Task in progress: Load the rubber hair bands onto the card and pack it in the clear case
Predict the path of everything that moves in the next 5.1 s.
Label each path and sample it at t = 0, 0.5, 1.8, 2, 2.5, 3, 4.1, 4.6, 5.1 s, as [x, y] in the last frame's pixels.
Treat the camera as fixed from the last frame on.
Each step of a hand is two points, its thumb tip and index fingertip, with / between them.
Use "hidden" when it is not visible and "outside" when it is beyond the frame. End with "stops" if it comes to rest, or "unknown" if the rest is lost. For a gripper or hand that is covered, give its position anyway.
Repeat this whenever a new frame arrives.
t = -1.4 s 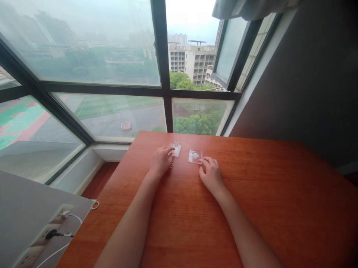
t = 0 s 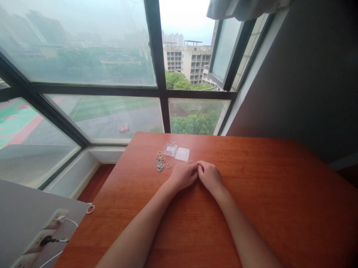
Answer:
left hand: [197, 172]/[199, 171] [197, 173]/[198, 172] [197, 173]/[198, 172] [197, 173]/[198, 172] [197, 173]/[197, 173] [197, 173]/[197, 172] [196, 174]/[197, 173] [135, 193]/[134, 182] [108, 222]/[105, 202]

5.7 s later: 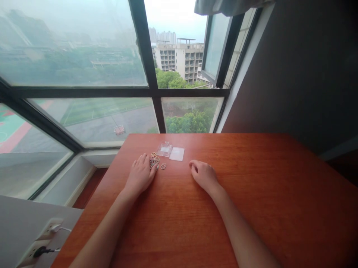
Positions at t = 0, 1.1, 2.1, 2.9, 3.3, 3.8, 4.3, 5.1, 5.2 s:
clear plastic case with holder card: [164, 150] [164, 150] [164, 150] [170, 150] [177, 154] [184, 160] stops
clear plastic case lid: [177, 153] [177, 153] [177, 153] [182, 154] [189, 155] [196, 159] stops
pile of pastel rubber hair bands: [155, 162] [185, 180] [188, 185] [189, 187] [186, 187] stops
left hand: [155, 165]/[151, 157] [174, 160]/[174, 159] [181, 181]/[185, 182] [172, 160]/[174, 155] [177, 163]/[180, 161] [177, 166]/[184, 162] [178, 167]/[183, 163] [176, 165]/[178, 160] [177, 166]/[178, 160]
right hand: [194, 167]/[190, 167] [195, 166]/[193, 163] [193, 169]/[191, 169] [200, 171]/[200, 176] [194, 168]/[191, 168] [196, 167]/[194, 167] [196, 168]/[195, 168] stops

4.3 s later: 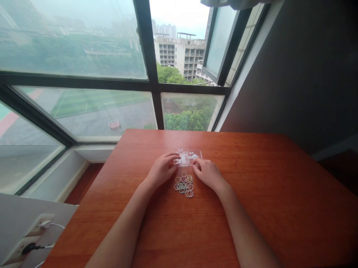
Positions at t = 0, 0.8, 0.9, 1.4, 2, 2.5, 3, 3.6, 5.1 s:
yellow rubber hair band: hidden hidden hidden hidden hidden [189, 177] [189, 178] [192, 167] [179, 153]
left hand: [177, 164]/[182, 160] [175, 162]/[177, 157] [176, 164]/[177, 157] [177, 168]/[178, 161] [177, 169]/[178, 160] [176, 163]/[177, 157] [176, 163]/[178, 158] [176, 160]/[177, 154] [177, 154]/[178, 155]
right hand: [195, 166]/[193, 166] [195, 167]/[192, 166] [195, 167]/[191, 167] [195, 168]/[192, 168] [195, 169]/[192, 168] [193, 177]/[191, 177] [192, 177]/[191, 179] [195, 167]/[194, 169] [192, 166]/[190, 167]

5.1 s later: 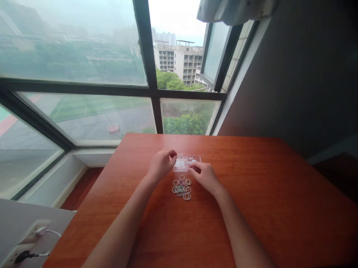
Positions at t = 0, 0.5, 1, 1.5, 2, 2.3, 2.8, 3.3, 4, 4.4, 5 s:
pale yellow rubber hair band: hidden hidden hidden [188, 182] [187, 182] [187, 175] [187, 166] [177, 158] [176, 158] hidden hidden
left hand: [175, 157]/[176, 158] [172, 158]/[173, 159] [172, 161]/[175, 160] [173, 162]/[176, 161] [173, 162]/[176, 161] [175, 161]/[178, 162] [187, 169]/[187, 170] [176, 160]/[176, 162] stops
right hand: [190, 169]/[189, 170] [191, 173]/[188, 175] [191, 182]/[188, 183] [193, 181]/[190, 182] [192, 182]/[189, 183] [190, 175]/[190, 176] [191, 167]/[192, 168] [192, 168]/[191, 167] [190, 173]/[187, 173] [190, 175]/[188, 175] [191, 181]/[189, 183]

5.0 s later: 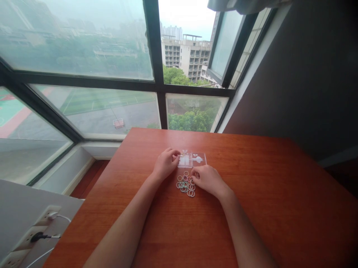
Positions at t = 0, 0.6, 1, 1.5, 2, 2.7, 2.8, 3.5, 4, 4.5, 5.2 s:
yellow rubber hair band: [191, 178] [192, 170] [194, 164] [193, 162] [193, 162] [180, 154] [180, 154] hidden hidden hidden hidden
pastel rubber hair band: hidden hidden hidden hidden hidden hidden [186, 174] [189, 174] [194, 162] [193, 161] [181, 155]
left hand: [178, 157]/[180, 157] [178, 160]/[180, 159] [182, 159]/[185, 158] [192, 164]/[191, 166] [190, 164]/[190, 166] [177, 155]/[178, 155] [177, 154]/[178, 155] [177, 155]/[179, 156] [183, 157]/[184, 158] [192, 163]/[192, 165] [179, 154]/[179, 155]
right hand: [195, 177]/[193, 179] [196, 170]/[194, 170] [197, 165]/[195, 165] [196, 163]/[196, 164] [196, 163]/[196, 163] [193, 167]/[192, 167] [192, 169]/[190, 169] [192, 172]/[193, 174] [196, 165]/[195, 165] stops

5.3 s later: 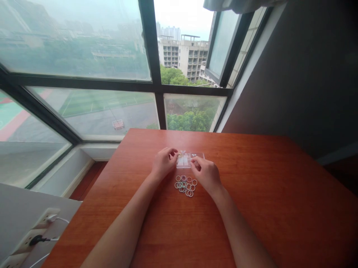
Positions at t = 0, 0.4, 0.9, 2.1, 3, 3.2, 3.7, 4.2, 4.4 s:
pale yellow rubber hair band: [178, 178] [179, 178] [182, 178] [192, 159] [180, 155] hidden hidden hidden hidden
left hand: [177, 155]/[177, 155] [175, 154]/[177, 153] [176, 155]/[177, 155] [193, 162]/[192, 165] [178, 156]/[177, 151] [178, 156]/[178, 152] stops
right hand: [193, 164]/[191, 164] [182, 174]/[180, 174] [184, 176]/[184, 178] [195, 161]/[194, 162] [200, 162]/[198, 162] [199, 166]/[196, 166] [197, 171]/[196, 173] [193, 176]/[191, 177] [191, 178]/[190, 179]

